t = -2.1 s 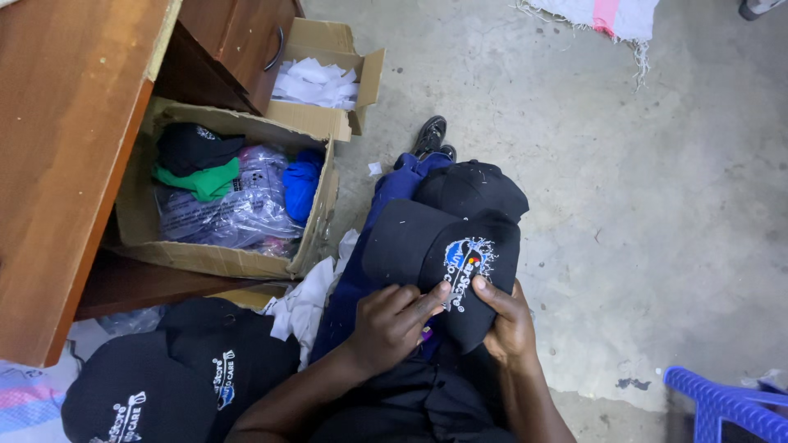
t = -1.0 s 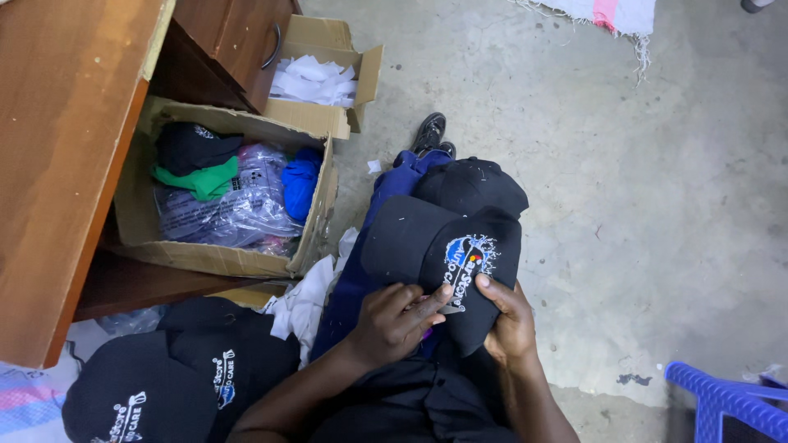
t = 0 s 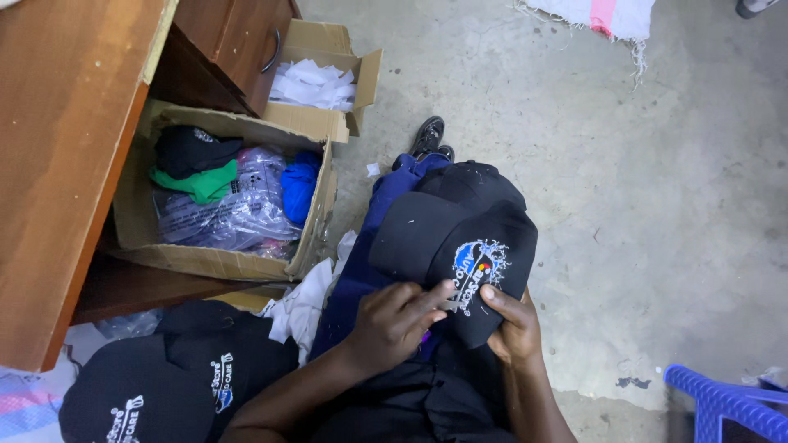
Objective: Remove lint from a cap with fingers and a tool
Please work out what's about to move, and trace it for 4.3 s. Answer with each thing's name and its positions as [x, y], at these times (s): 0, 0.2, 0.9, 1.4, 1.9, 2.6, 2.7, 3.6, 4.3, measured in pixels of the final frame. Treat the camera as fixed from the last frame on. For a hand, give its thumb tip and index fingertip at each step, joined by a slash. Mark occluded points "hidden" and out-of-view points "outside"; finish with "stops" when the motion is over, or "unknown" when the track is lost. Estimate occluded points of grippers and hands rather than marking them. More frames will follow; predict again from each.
pink thread snips: [443, 306] [433, 299] [436, 300] [435, 301] [431, 299] [430, 302] [432, 302] [422, 296] [438, 297]
left hand: [443, 318]/[449, 293] [434, 309]/[438, 281] [436, 314]/[441, 285] [439, 314]/[435, 281] [431, 307]/[435, 287] [429, 312]/[439, 287] [430, 312]/[442, 286] [418, 307]/[433, 284] [435, 309]/[442, 287]
right hand: [484, 295]/[478, 261] [485, 301]/[472, 264] [482, 301]/[470, 267] [467, 307]/[457, 271] [477, 305]/[465, 268] [481, 303]/[469, 267] [481, 304]/[470, 264] [458, 308]/[463, 275] [454, 319]/[460, 279]

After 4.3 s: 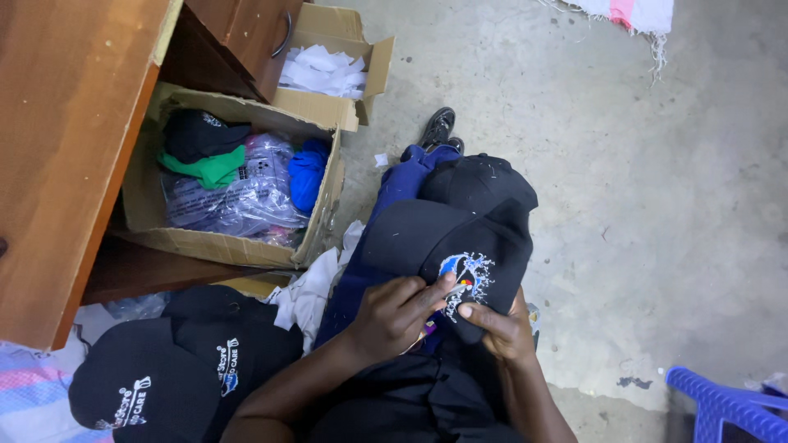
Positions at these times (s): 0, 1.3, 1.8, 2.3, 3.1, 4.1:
black cap with embroidered logo: [458, 258] [479, 229] [528, 240] [487, 249] [459, 234] [462, 225]
pink thread snips: [448, 293] [493, 298] [546, 312] [525, 320] [461, 307] [462, 305]
blue brush with white bristles: [422, 309] [422, 309] [419, 263] [420, 303] [453, 235] [439, 226]
left hand: [444, 304]/[453, 283] [474, 322]/[487, 285] [425, 298]/[452, 283] [426, 283]/[444, 284] [448, 265]/[457, 220] [437, 263]/[447, 221]
right hand: [462, 314]/[469, 275] [502, 276]/[496, 270] [546, 295]/[558, 256] [517, 305]/[520, 270] [451, 289]/[458, 265] [451, 294]/[454, 279]

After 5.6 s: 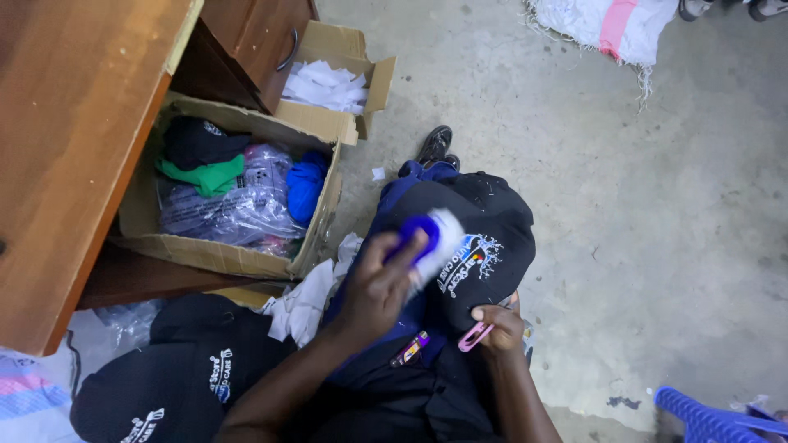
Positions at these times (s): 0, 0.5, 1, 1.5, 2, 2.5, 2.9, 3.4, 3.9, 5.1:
black cap with embroidered logo: [470, 250] [474, 240] [483, 238] [488, 241] [486, 241] [498, 232] [479, 230] [477, 240] [466, 257] [466, 260]
pink thread snips: [481, 330] [484, 324] [485, 323] [486, 322] [488, 321] [499, 313] [473, 317] [457, 299] [446, 296] [456, 303]
blue brush with white bristles: [425, 246] [441, 265] [467, 324] [407, 314] [419, 228] [434, 295] [458, 315] stops
left hand: [409, 280]/[419, 245] [431, 302]/[438, 273] [444, 350]/[469, 324] [438, 347]/[451, 345] [409, 257]/[413, 254] [437, 287]/[433, 275] [449, 324]/[464, 313] [446, 313]/[448, 281] [449, 315]/[459, 287] [455, 315]/[464, 298]
right hand: [479, 320]/[492, 287] [487, 314]/[506, 326] [495, 315]/[517, 270] [482, 310]/[498, 271] [492, 311]/[508, 272] [509, 305]/[525, 264] [474, 300]/[500, 265] [488, 291]/[496, 262] [487, 299]/[495, 267] [478, 308]/[483, 281]

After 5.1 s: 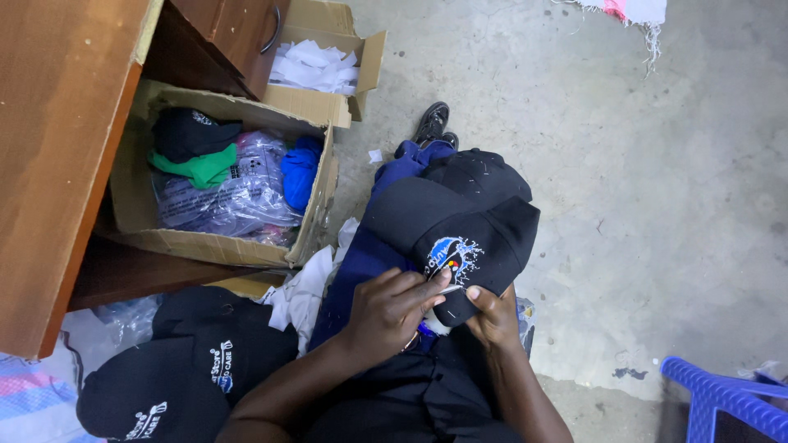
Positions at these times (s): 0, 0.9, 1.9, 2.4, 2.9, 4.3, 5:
black cap with embroidered logo: [458, 244] [466, 242] [466, 245] [467, 243] [474, 243] [470, 241] [478, 241]
left hand: [444, 303]/[453, 285] [447, 309]/[452, 282] [440, 321]/[447, 286] [437, 317]/[451, 287] [436, 321]/[450, 284] [440, 313]/[449, 287] [438, 319]/[448, 284]
right hand: [471, 293]/[475, 265] [466, 308]/[478, 270] [461, 311]/[474, 279] [465, 311]/[476, 276] [464, 307]/[480, 286] [466, 309]/[480, 273] [465, 305]/[485, 278]

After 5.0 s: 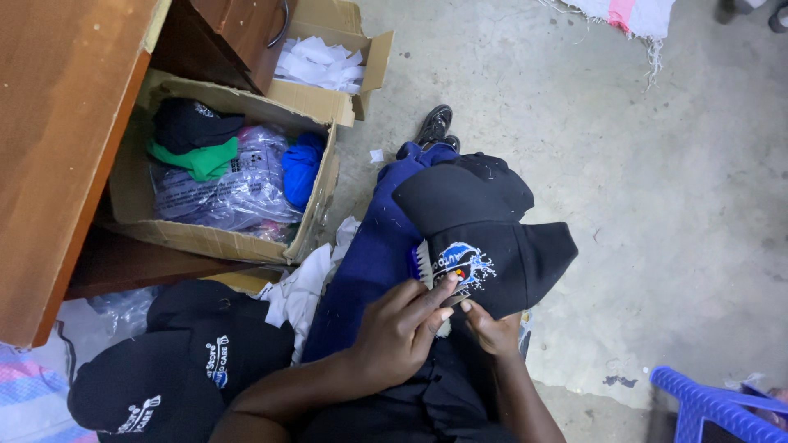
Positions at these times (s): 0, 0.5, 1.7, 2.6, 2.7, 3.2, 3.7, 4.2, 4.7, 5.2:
black cap with embroidered logo: [480, 244] [478, 245] [474, 240] [472, 239] [473, 239] [475, 240] [474, 239] [478, 241] [474, 246] [462, 251]
pink thread snips: [452, 302] [448, 308] [453, 299] [457, 300] [457, 299] [457, 299] [454, 298] [454, 299] [460, 300] [461, 288]
left hand: [442, 319]/[453, 284] [445, 310]/[460, 288] [447, 313]/[457, 281] [452, 317]/[456, 284] [451, 317]/[457, 283] [451, 317]/[461, 281] [445, 304]/[461, 284] [451, 302]/[461, 284] [457, 313]/[461, 285] [452, 304]/[466, 282]
right hand: [466, 307]/[486, 280] [466, 308]/[486, 281] [468, 302]/[481, 269] [465, 301]/[483, 263] [464, 303]/[484, 264] [467, 302]/[474, 281] [465, 302]/[485, 263] [464, 306]/[484, 268] [464, 315]/[483, 280] [509, 302]/[479, 268]

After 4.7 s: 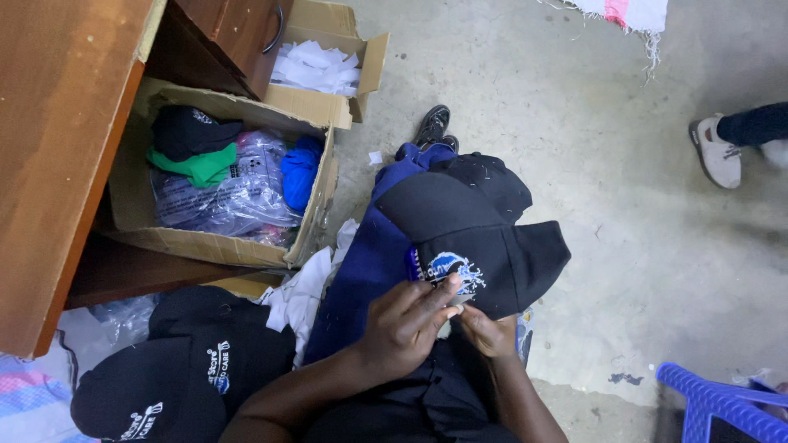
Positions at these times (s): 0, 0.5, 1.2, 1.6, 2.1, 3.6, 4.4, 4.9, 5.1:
black cap with embroidered logo: [472, 246] [459, 252] [477, 244] [474, 244] [471, 246] [472, 247] [479, 251] [489, 255] [492, 251]
right hand: [463, 315]/[481, 280] [506, 302]/[477, 269] [464, 318]/[464, 298] [464, 320]/[468, 299] [465, 310]/[478, 288] [464, 311]/[482, 286] [470, 325]/[471, 308] [469, 318]/[471, 306] [477, 308]/[487, 293]

